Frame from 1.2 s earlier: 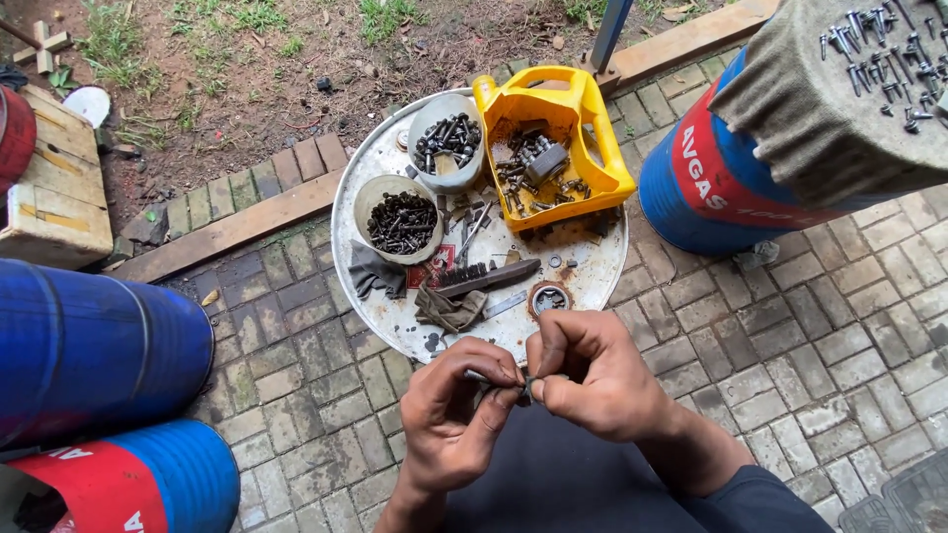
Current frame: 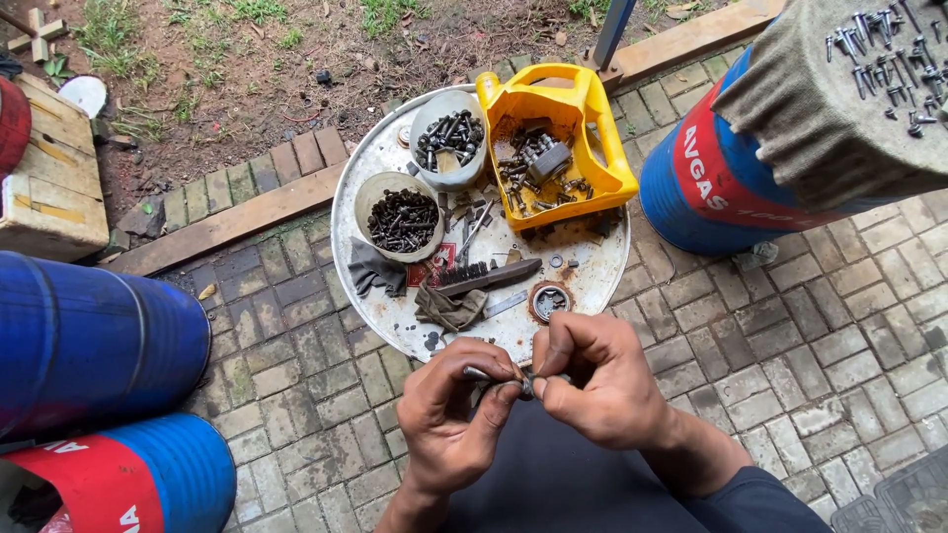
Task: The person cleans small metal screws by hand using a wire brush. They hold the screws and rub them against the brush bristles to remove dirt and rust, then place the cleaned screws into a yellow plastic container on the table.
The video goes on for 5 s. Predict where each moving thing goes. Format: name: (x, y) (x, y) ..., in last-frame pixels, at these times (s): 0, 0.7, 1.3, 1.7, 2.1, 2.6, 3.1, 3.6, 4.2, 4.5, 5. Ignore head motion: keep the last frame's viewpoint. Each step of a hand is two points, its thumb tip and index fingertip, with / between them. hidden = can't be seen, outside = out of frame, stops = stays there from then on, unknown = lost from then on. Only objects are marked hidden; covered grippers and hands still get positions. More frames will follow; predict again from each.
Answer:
right hand: (535, 381)/(570, 376) (540, 388)/(576, 382) (538, 375)/(548, 369) (527, 391)/(523, 370) (530, 383)/(556, 382) (540, 389)/(563, 389) (542, 383)/(555, 374) (543, 400)/(544, 395) (535, 392)/(541, 386) (538, 381)/(544, 379) (551, 389)/(550, 393)

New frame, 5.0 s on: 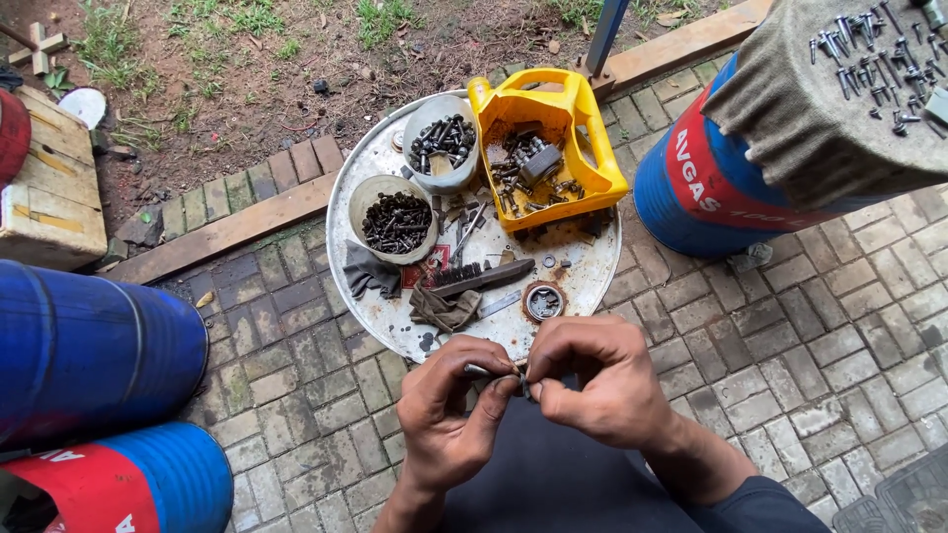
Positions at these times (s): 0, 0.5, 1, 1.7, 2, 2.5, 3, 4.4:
small gray piece of sandpaper: (527, 386) (529, 390) (529, 392) (517, 385) (519, 382) (527, 379) (524, 366) (524, 367)
right hand: (538, 381)/(536, 384) (544, 387)/(545, 394) (545, 393)/(541, 395) (520, 386)/(524, 381) (523, 376)/(522, 374) (531, 379)/(537, 372) (526, 365)/(544, 360) (525, 367)/(542, 366)

